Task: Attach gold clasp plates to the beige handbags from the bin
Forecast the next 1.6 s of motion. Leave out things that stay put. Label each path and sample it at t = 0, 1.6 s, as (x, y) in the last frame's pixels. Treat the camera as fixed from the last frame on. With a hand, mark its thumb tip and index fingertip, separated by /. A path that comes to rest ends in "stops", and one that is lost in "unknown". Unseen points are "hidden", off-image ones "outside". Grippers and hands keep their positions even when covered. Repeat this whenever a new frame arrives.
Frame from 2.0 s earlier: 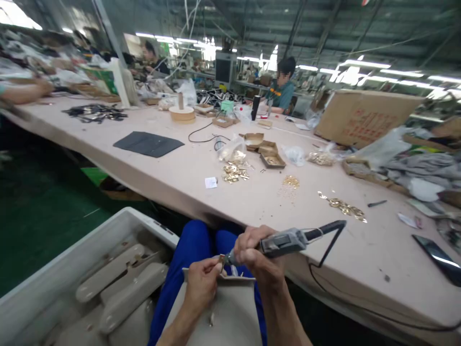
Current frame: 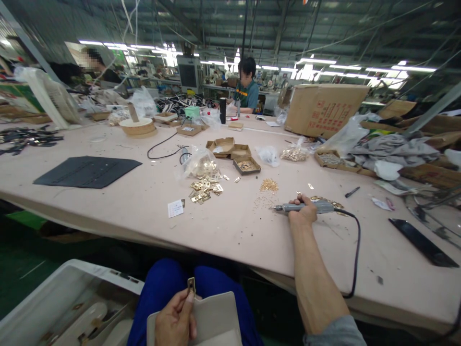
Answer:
grey electric screwdriver: (306, 208) (228, 308)
beige handbag: (203, 325) outside
gold clasp plate: (192, 284) (189, 308)
left hand: (196, 294)/(195, 292) (191, 318)/(202, 316)
right hand: (301, 196)/(306, 200) (203, 296)/(207, 301)

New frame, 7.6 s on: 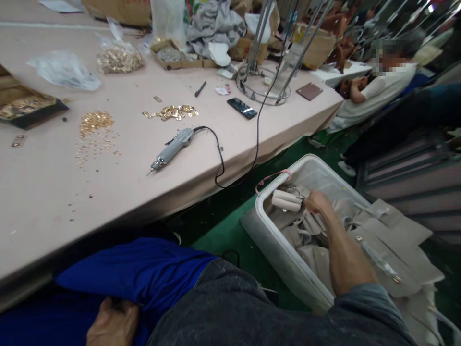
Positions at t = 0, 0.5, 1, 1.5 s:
beige handbag: (290, 201) (239, 237) outside outside
left hand: (129, 299)/(125, 302) (110, 297)/(76, 295) outside outside

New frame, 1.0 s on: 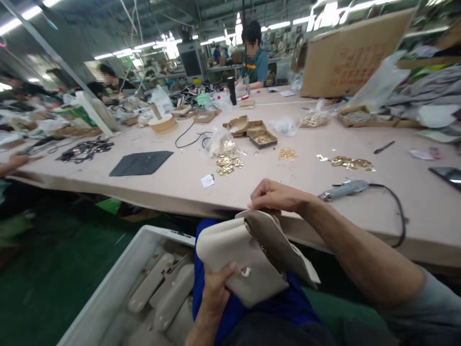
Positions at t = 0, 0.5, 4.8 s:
beige handbag: (246, 258) (237, 278) hidden
left hand: (234, 264)/(226, 248) (235, 299)/(240, 290) unknown
right hand: (249, 208)/(264, 214) (249, 236)/(241, 233) (308, 194)/(303, 188)

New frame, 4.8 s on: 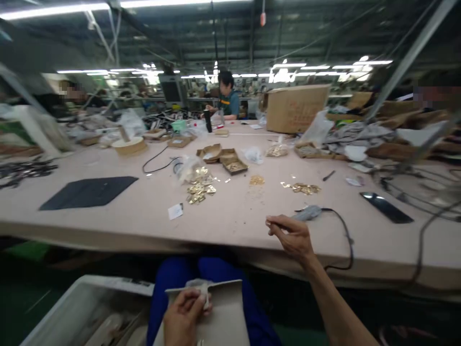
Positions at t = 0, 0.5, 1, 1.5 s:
gold clasp plate: (269, 224) (219, 266) (205, 298) (205, 302)
right hand: (274, 224)/(269, 218) (221, 270)/(219, 252) (208, 295)/(209, 295) (207, 295)/(205, 288)

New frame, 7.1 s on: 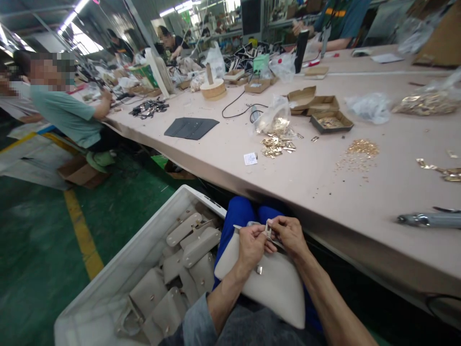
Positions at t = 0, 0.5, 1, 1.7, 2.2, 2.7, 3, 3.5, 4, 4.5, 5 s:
beige handbag: (265, 277) (265, 277) (263, 277) (262, 251) (252, 248) (250, 239) (256, 248) (256, 250) (250, 242) (259, 258) (260, 259)
gold clasp plate: hidden hidden hidden hidden hidden hidden hidden hidden (277, 176) (284, 174) (287, 182)
left hand: (272, 229)/(275, 232) (272, 227)/(272, 231) (272, 226)/(272, 230) (271, 223)/(271, 231) (268, 225)/(267, 230) stops
right hand: (267, 219)/(269, 229) (268, 215)/(271, 230) (268, 217)/(271, 231) (299, 179)/(301, 187) (275, 149)/(276, 143) (259, 160)/(263, 158) (267, 174)/(266, 169) (279, 173)/(279, 173) (282, 178)/(280, 178) (286, 177)/(284, 177) (291, 180)/(287, 180)

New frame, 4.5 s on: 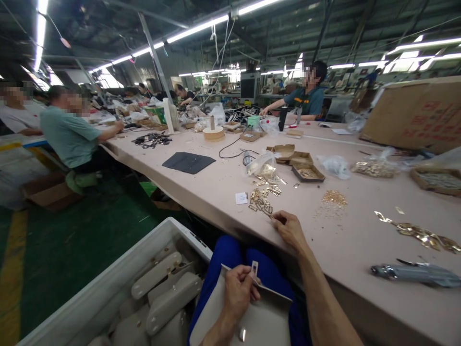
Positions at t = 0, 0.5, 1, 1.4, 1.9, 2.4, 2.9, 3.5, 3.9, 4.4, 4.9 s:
beige handbag: (246, 315) (247, 317) (246, 316) (245, 313) (245, 311) (245, 310) (244, 312) (245, 311) (248, 324) (249, 334) (248, 336)
gold clasp plate: (272, 217) (274, 226) (279, 214) (281, 206) hidden hidden hidden (283, 208) stops
gold clasp plate: hidden hidden hidden hidden hidden (268, 207) (272, 211) (276, 223) (272, 236) (256, 264) (255, 264)
right hand: (274, 220)/(272, 220) (278, 223)/(274, 222) (277, 217)/(278, 213) (283, 207)/(286, 204) (273, 212)/(273, 207) (269, 210)/(269, 208) (273, 212)/(273, 212) (277, 218)/(277, 219) (274, 233)/(274, 231) (257, 261)/(257, 261) (253, 259)/(256, 260)

